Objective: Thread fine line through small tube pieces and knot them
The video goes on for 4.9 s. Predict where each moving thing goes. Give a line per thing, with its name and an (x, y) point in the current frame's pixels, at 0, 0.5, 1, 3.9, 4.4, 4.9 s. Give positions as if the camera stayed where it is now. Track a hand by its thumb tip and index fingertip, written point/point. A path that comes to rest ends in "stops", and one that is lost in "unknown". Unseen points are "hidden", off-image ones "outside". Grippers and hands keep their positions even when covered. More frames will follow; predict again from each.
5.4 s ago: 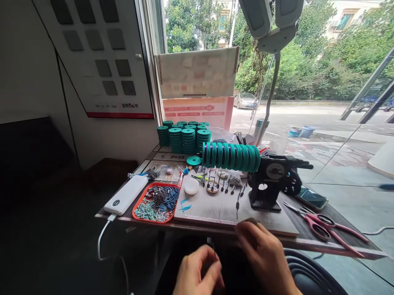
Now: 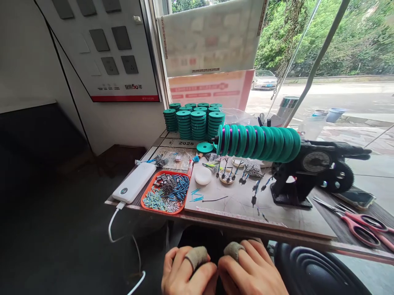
right hand: (226, 258)/(227, 273) (227, 253)/(226, 264) (228, 252)/(227, 265) (228, 253)/(225, 268) (226, 254)/(223, 267) (224, 255)/(221, 265)

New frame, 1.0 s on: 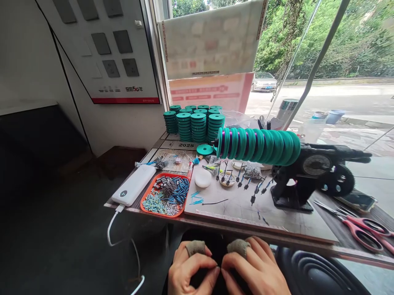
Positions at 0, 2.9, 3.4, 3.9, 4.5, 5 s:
right hand: (228, 257)/(227, 271) (228, 259)/(225, 274) (226, 259)/(223, 272) (224, 260)/(222, 270) (229, 246)/(226, 260) (231, 236)/(228, 249)

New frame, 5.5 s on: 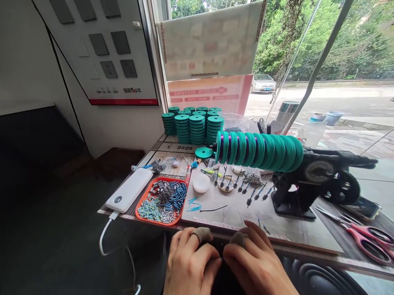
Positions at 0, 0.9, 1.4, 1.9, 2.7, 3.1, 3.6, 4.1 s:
left hand: (213, 252)/(217, 260) (215, 257)/(220, 262) (214, 260)/(220, 264) (214, 259)/(219, 265) (211, 256)/(216, 266) (210, 257)/(213, 266) (209, 263)/(214, 265) (207, 256)/(208, 260)

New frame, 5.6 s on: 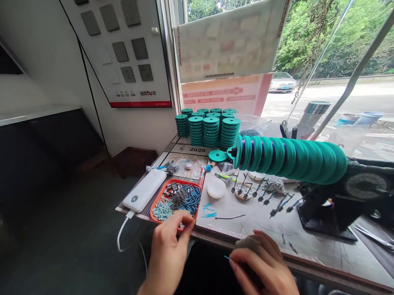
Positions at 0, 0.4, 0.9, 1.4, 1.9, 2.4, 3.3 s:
left hand: (192, 222)/(195, 228) (215, 253)/(204, 248) (213, 255)/(211, 257) unknown
right hand: (236, 257)/(233, 262) (235, 260)/(233, 266) (234, 261)/(232, 267) (233, 255)/(231, 263) (230, 231)/(230, 240) (230, 229)/(228, 237) (267, 234)/(261, 242)

